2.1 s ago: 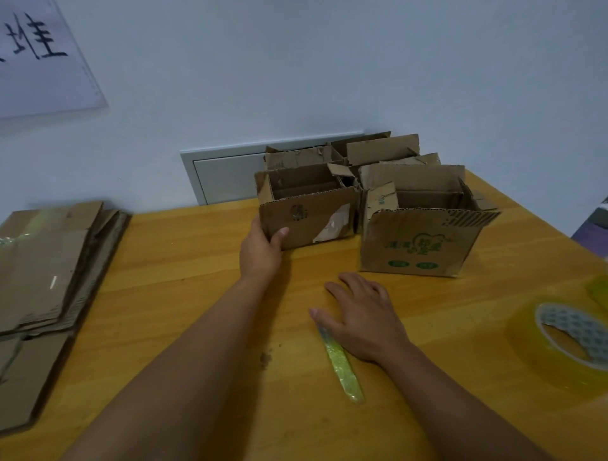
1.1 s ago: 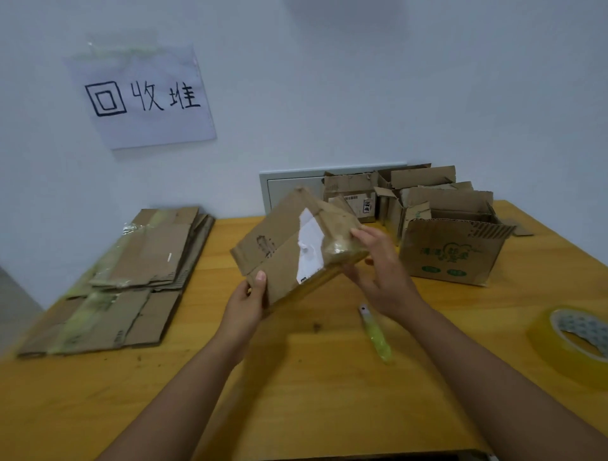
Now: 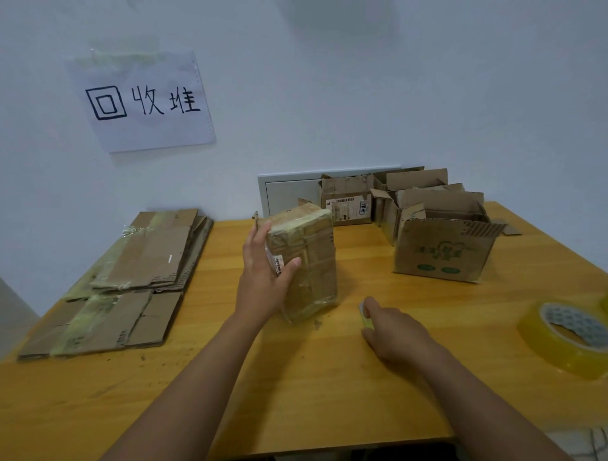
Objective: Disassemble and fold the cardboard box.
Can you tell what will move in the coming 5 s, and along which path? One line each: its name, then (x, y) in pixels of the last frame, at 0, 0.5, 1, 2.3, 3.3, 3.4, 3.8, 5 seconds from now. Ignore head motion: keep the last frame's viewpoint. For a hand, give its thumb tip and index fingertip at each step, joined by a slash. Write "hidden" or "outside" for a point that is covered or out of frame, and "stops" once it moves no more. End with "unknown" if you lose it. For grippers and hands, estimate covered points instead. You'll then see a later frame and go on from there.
small taped cardboard box with torn white label: (300, 263) (296, 271) (306, 288) (320, 300) (318, 300) (315, 299) (301, 290) (306, 290)
yellow-green utility knife: (369, 323) (324, 231) (324, 254) (331, 262) (336, 270) (338, 277) (344, 289) (392, 275)
left hand: (299, 259)/(270, 220) (279, 249)/(244, 217) (296, 261)/(263, 235) (314, 269)/(278, 247) (310, 270)/(273, 252) (307, 269)/(271, 254) (291, 266)/(252, 254) (286, 268)/(241, 258)
right hand: (363, 329)/(366, 318) (324, 247)/(324, 225) (307, 267)/(318, 246) (326, 266)/(325, 251) (327, 268)/(325, 262) (330, 275)/(328, 269) (336, 290)/(330, 283) (381, 272)/(373, 257)

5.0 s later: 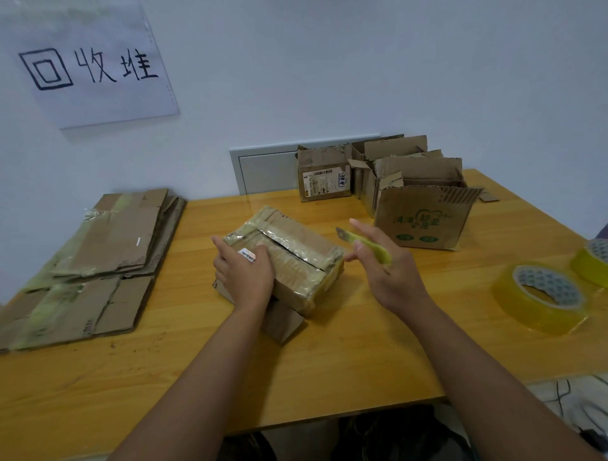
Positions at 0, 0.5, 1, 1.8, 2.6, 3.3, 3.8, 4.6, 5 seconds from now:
small taped cardboard box with torn white label: (281, 266) (270, 282) (277, 282) (274, 296) stops
yellow-green utility knife: (365, 245) (343, 255) (347, 251) (351, 256) (341, 251) (344, 248) (341, 245) (359, 243) (335, 273)
left hand: (260, 244)/(211, 236) (284, 266)/(276, 216) (307, 262)/(308, 234) (304, 259)/(305, 245) (302, 258)/(306, 250) (300, 253)/(307, 249) (298, 250)/(302, 250) (305, 267)/(302, 243) (293, 256)/(293, 249)
right hand: (355, 243)/(347, 227) (333, 253)/(328, 231) (337, 249)/(336, 233) (342, 248)/(342, 262) (334, 244)/(333, 253) (337, 240)/(337, 251) (333, 239)/(332, 248) (352, 236)/(346, 233) (320, 272)/(320, 257)

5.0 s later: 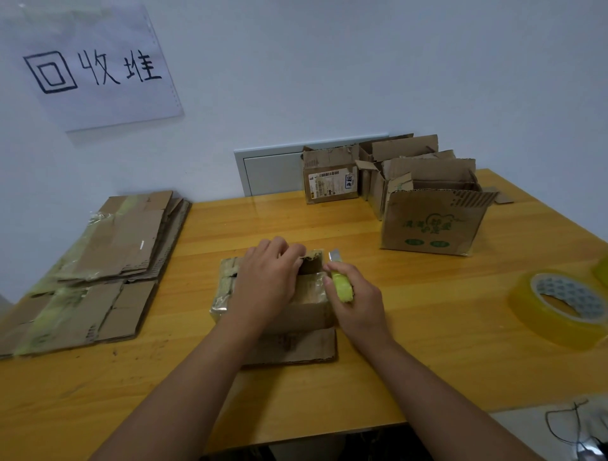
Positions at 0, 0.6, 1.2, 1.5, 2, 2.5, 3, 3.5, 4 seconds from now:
small taped cardboard box with torn white label: (275, 300) (271, 294) (273, 293) (274, 291) (275, 289) (275, 289) (276, 289) (275, 289) (289, 282)
yellow-green utility knife: (341, 280) (347, 278) (340, 273) (364, 266) (351, 282) (352, 286) (359, 291) (371, 297) (341, 258)
left hand: (298, 263)/(298, 255) (318, 290)/(307, 268) (332, 310)/(313, 272) (331, 305)/(312, 265) (324, 302)/(311, 260) (322, 300)/(311, 259) (323, 300)/(311, 257) (323, 300)/(311, 260) (301, 304)/(313, 274)
right hand: (326, 280)/(326, 263) (332, 284)/(331, 261) (325, 283)/(325, 261) (356, 272)/(347, 254) (345, 287)/(341, 271) (348, 292)/(338, 278) (360, 297)/(347, 283) (376, 296)/(361, 283) (327, 266)/(328, 246)

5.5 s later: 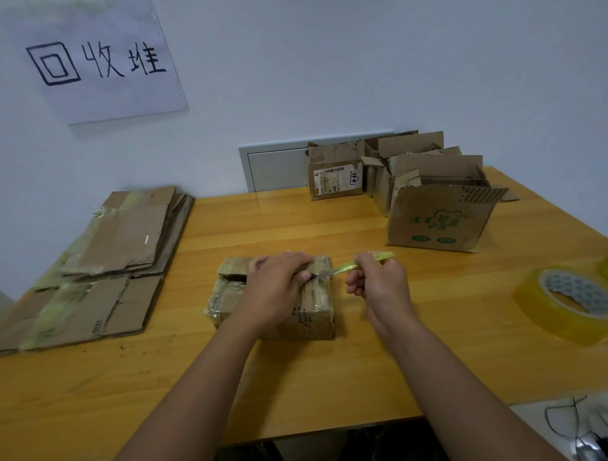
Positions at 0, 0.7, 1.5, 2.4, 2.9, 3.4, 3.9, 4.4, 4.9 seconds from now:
yellow-green utility knife: (359, 264) (353, 274) (364, 270) (360, 250) (362, 250) (345, 269) (357, 268) (351, 270) (356, 272)
left hand: (305, 267)/(312, 253) (304, 266)/(311, 251) (301, 251)/(308, 247) (294, 250)/(285, 239) (308, 266)/(306, 251) (326, 291)/(308, 260) (329, 312)/(307, 263) stops
right hand: (356, 260)/(352, 265) (353, 260)/(349, 270) (363, 263)/(362, 270) (366, 243)/(363, 246) (370, 246)/(357, 242) (350, 272)/(341, 261) (361, 267)/(354, 259) (353, 268)/(345, 262) (357, 270)/(348, 264)

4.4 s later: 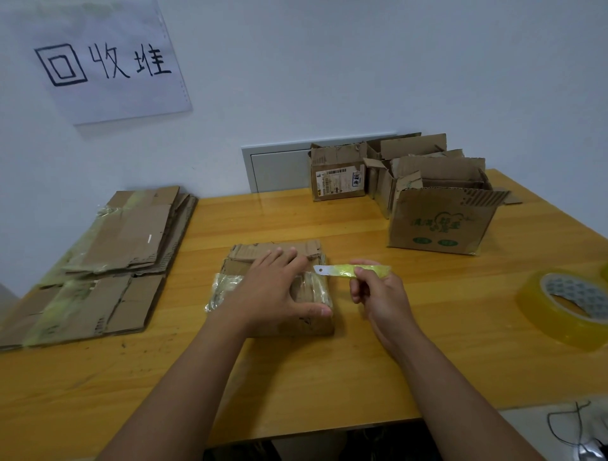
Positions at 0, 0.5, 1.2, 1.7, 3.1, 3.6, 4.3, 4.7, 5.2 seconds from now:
small taped cardboard box with torn white label: (272, 288) (272, 287) (272, 280) (273, 278) (269, 285) (268, 269) (260, 281) (249, 279) (255, 253)
yellow-green utility knife: (351, 271) (353, 274) (353, 276) (356, 275) (317, 307) (351, 318) hidden hidden (285, 354)
left hand: (328, 313)/(310, 265) (328, 311)/(310, 260) (334, 305)/(314, 264) (333, 302)/(315, 264) (289, 314)/(287, 285) (287, 302)/(289, 297) (261, 292)/(239, 269) (228, 274)/(177, 241) (210, 288)/(186, 245)
right hand: (353, 269)/(345, 264) (357, 271)/(348, 265) (359, 273)/(352, 266) (358, 272)/(350, 267) (331, 280)/(323, 259) (363, 316)/(354, 289) (279, 277)/(319, 224) (292, 254)/(310, 219) (306, 274)/(306, 244)

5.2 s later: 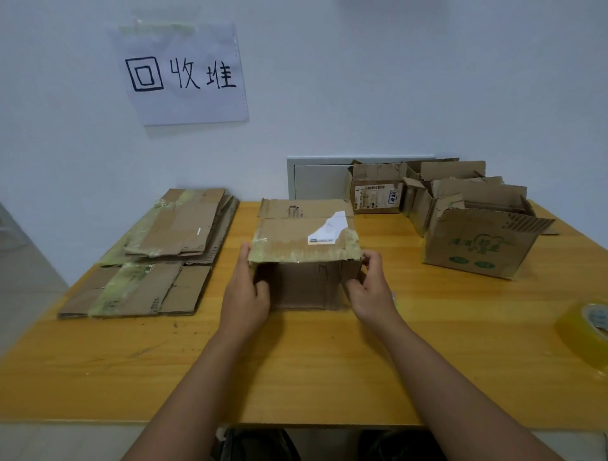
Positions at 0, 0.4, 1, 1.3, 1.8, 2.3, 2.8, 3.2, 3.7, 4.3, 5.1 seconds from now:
small taped cardboard box with torn white label: (305, 254) (307, 266) (312, 250) (312, 271) (318, 269) (307, 292) (296, 293) (293, 293) (293, 292) (295, 305) (296, 307)
left hand: (260, 281)/(244, 239) (241, 254)/(250, 247) (253, 244)/(259, 243) (292, 278)/(266, 236) (265, 297)/(271, 249) (275, 306)/(279, 299) (303, 299)/(295, 268) (299, 286)/(289, 266) (303, 288)/(291, 265) (298, 282)/(293, 264) (293, 278)/(287, 258)
right hand: (349, 279)/(352, 251) (357, 247)/(345, 248) (367, 249)/(357, 241) (335, 257)/(356, 251) (374, 265)/(368, 264) (363, 287)/(365, 271) (335, 289)/(347, 270) (310, 286)/(316, 263) (309, 286)/(320, 262) (304, 267)/(306, 250) (301, 259)/(302, 246)

